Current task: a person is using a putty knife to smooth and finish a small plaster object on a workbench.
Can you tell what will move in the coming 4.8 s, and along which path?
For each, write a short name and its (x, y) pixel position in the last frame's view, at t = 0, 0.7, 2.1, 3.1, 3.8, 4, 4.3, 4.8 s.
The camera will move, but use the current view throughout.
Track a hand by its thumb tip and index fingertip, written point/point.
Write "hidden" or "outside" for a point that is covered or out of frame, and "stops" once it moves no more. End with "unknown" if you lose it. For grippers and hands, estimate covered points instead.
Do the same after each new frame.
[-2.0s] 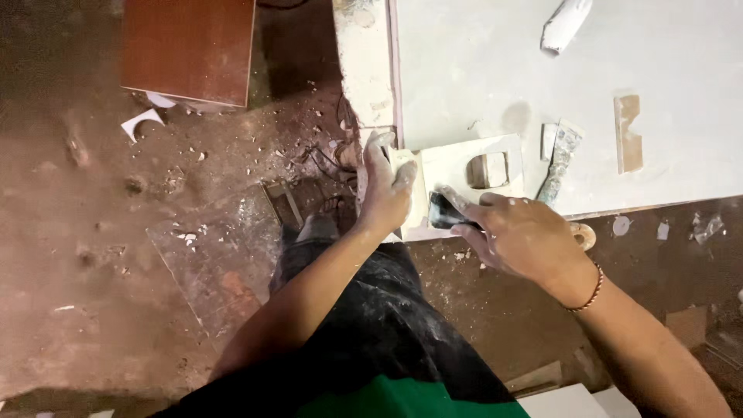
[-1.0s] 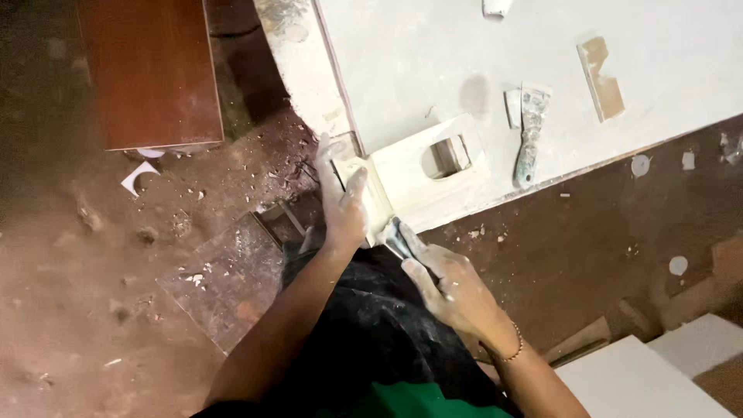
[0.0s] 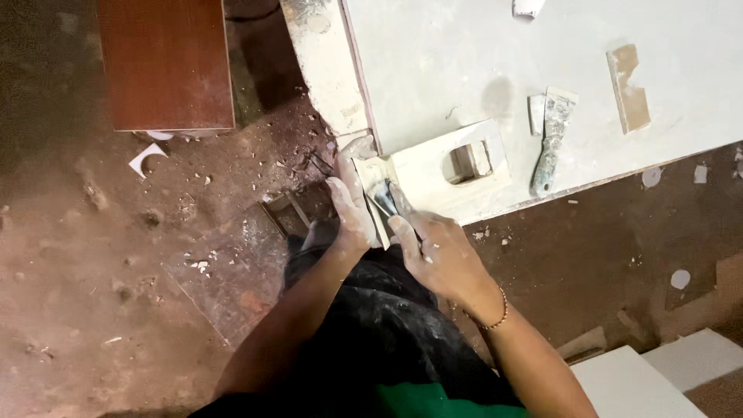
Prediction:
putty knife with dark blade and wooden handle: (409, 232) (523, 170) (542, 215) (447, 288) (430, 271) (426, 267) (420, 242) (438, 264)
left hand: (327, 173)/(377, 121) (388, 146)/(380, 148) (407, 170)/(365, 137) (389, 171)/(371, 157) (389, 177)/(371, 164) (380, 167)/(371, 162) (377, 165)/(369, 165) (375, 162)/(371, 166)
right hand: (388, 222)/(400, 238) (482, 163)/(523, 132) (503, 229)/(517, 222) (432, 265)/(441, 215) (419, 247)/(431, 201) (417, 245)/(430, 197) (406, 220)/(415, 168) (415, 274)/(420, 220)

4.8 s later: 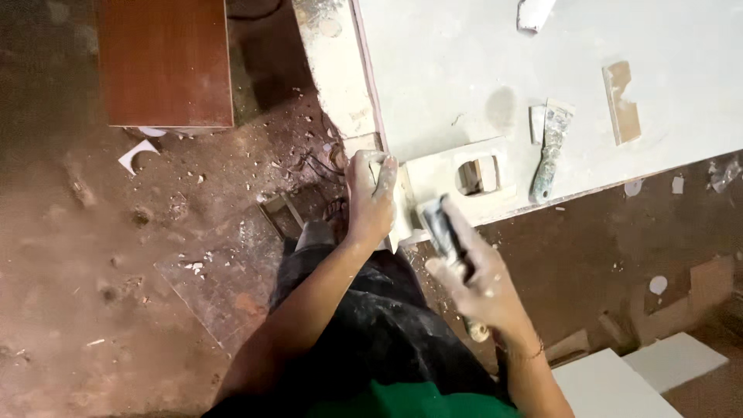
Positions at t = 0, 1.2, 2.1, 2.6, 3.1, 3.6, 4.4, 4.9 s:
white plaster lantern piece with arched openings: (439, 186) (442, 185) (450, 195) (461, 184) (465, 192) (450, 187) (448, 192) (456, 188)
putty knife with dark blade and wooden handle: (453, 261) (424, 235) (569, 189) (551, 198) (574, 210) (477, 268) (485, 218) (491, 232)
left hand: (390, 161)/(384, 165) (369, 143)/(375, 160) (380, 133)/(371, 133) (399, 193)/(363, 159) (362, 196)/(360, 149) (360, 140)/(391, 158) (385, 171)/(376, 164) (376, 138)/(367, 135)
right hand: (429, 271)/(435, 218) (409, 231)/(422, 248) (552, 177)/(567, 152) (509, 192)/(521, 208) (553, 211)/(544, 197) (464, 271)/(451, 233) (465, 221)/(464, 180) (470, 234)/(468, 191)

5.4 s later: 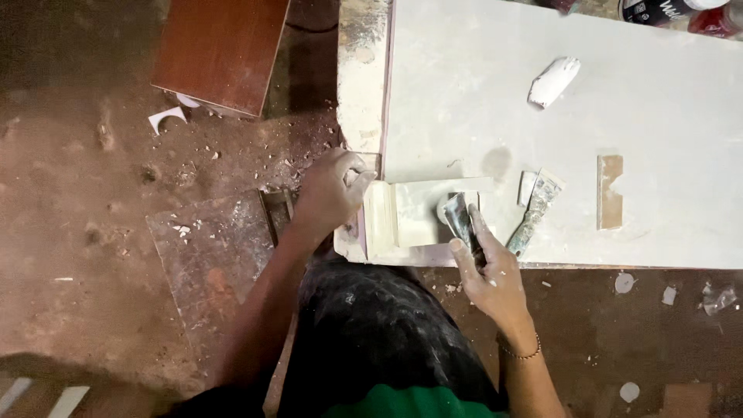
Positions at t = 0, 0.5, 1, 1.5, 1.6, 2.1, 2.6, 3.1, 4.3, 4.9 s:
putty knife with dark blade and wooden handle: (474, 247) (496, 268) (539, 257) (502, 249) (491, 250) (459, 248) (460, 255) (440, 271) (508, 260) (466, 259)
left hand: (371, 183)/(359, 179) (363, 164)/(353, 153) (403, 209)/(358, 166) (402, 207)/(356, 168) stops
right hand: (446, 248)/(465, 210) (484, 265)/(486, 237) (515, 264)/(527, 262) (486, 265)/(493, 256) (472, 262)/(479, 255) (447, 261)/(452, 254) (451, 270)/(461, 268) (417, 272)/(431, 276) (480, 267)/(499, 271) (440, 269)/(455, 272)

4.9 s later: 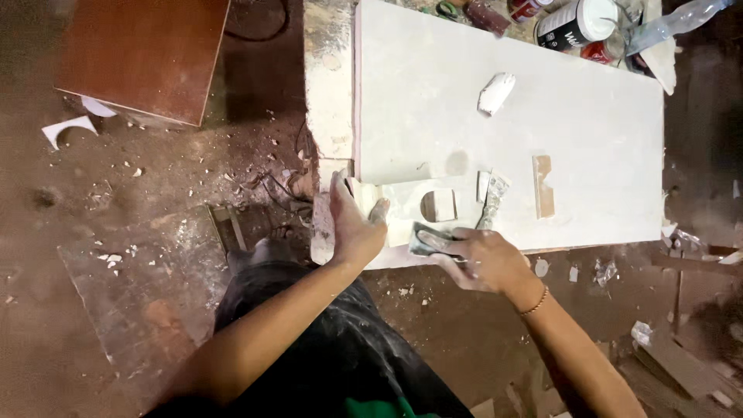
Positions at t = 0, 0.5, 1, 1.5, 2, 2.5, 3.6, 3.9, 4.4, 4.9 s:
white plaster lantern piece with arched openings: (406, 210) (403, 214) (408, 208) (401, 209) (402, 211) (398, 206) (441, 198) (483, 157) (547, 143) (651, 166)
putty knife with dark blade and wooden handle: (459, 250) (443, 257) (403, 227) (455, 240) (478, 258) (465, 261) (454, 228) (451, 212) (458, 200) (460, 206)
left hand: (383, 206)/(340, 174) (382, 205)/(335, 174) (374, 189)/(334, 168) (333, 177)/(338, 169) (374, 190)/(350, 147) (386, 206)/(345, 153) (449, 245)/(411, 159) (531, 206)/(529, 62) (553, 158)/(610, 25) (632, 235)/(730, 142)
right hand: (436, 261)/(447, 264) (416, 256)/(424, 256) (404, 233)/(404, 224) (477, 202)/(463, 216) (476, 240)/(486, 226) (448, 252)/(452, 249) (468, 220)/(460, 217) (468, 201)/(462, 220) (477, 202)/(492, 193) (485, 189)/(544, 188)

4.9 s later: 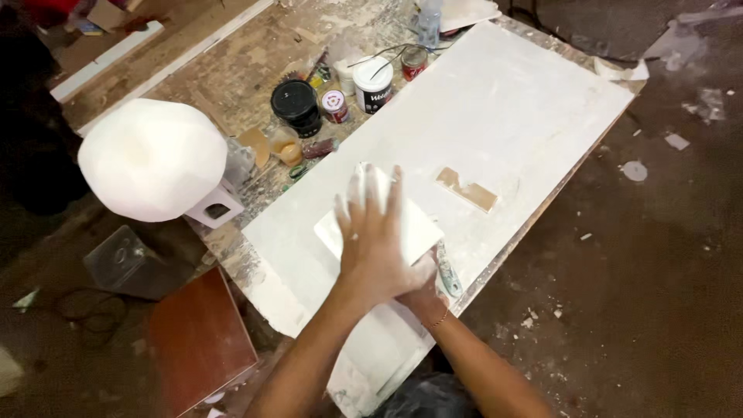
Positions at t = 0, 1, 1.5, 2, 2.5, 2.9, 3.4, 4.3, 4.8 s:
white plaster lantern piece with arched openings: (377, 226) (357, 255) (346, 270) (346, 280) (338, 283) (343, 275) (342, 277) (343, 282) (339, 285)
small folded piece of sandpaper: hidden hidden (411, 206) (381, 254) (380, 226) (376, 230) (375, 182) (376, 236) (367, 271)
left hand: (429, 261)/(400, 167) (397, 262)/(312, 268) (381, 255)/(319, 289) (375, 281)/(332, 287) (375, 286)/(332, 302) (392, 274)/(344, 282) (315, 306)/(333, 267) (319, 310)/(334, 268) (364, 280)/(335, 286)
right hand: (363, 290)/(414, 235) (410, 230)/(398, 216) (407, 212)/(404, 205) (399, 277)/(372, 267) (403, 247)/(373, 251) (417, 238)/(374, 237) (398, 211)/(385, 210) (404, 246)/(372, 255) (384, 281)/(352, 277)

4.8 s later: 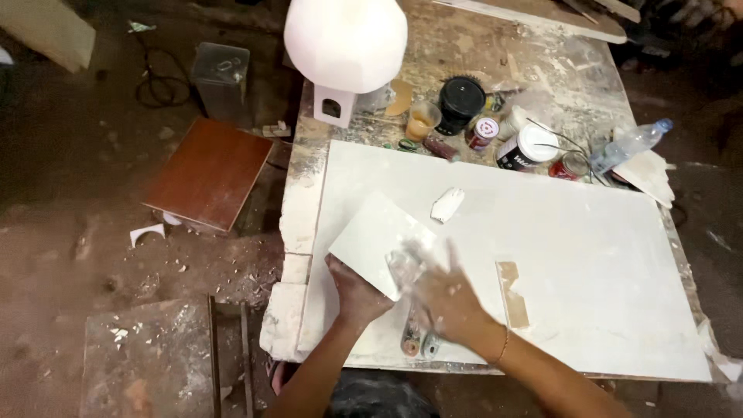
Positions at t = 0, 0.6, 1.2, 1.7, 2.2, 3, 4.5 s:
white plaster lantern piece with arched openings: (378, 246) (380, 247) (381, 240) (380, 240) (375, 242) (384, 244) (399, 223)
small folded piece of sandpaper: (403, 260) (406, 239) (401, 235) (389, 214) (358, 222) (400, 286) (448, 235)
left hand: (401, 264)/(374, 243) (399, 281)/(345, 254) (395, 276)/(347, 234) (397, 281)/(353, 245) (335, 234)/(361, 221) (391, 284)/(346, 247) (419, 265)/(365, 227)
right hand: (414, 281)/(396, 252) (421, 264)/(397, 252) (419, 290)/(385, 265) (400, 256)/(374, 236) (388, 248)/(354, 236) (422, 300)/(411, 285) (448, 276)/(432, 251)

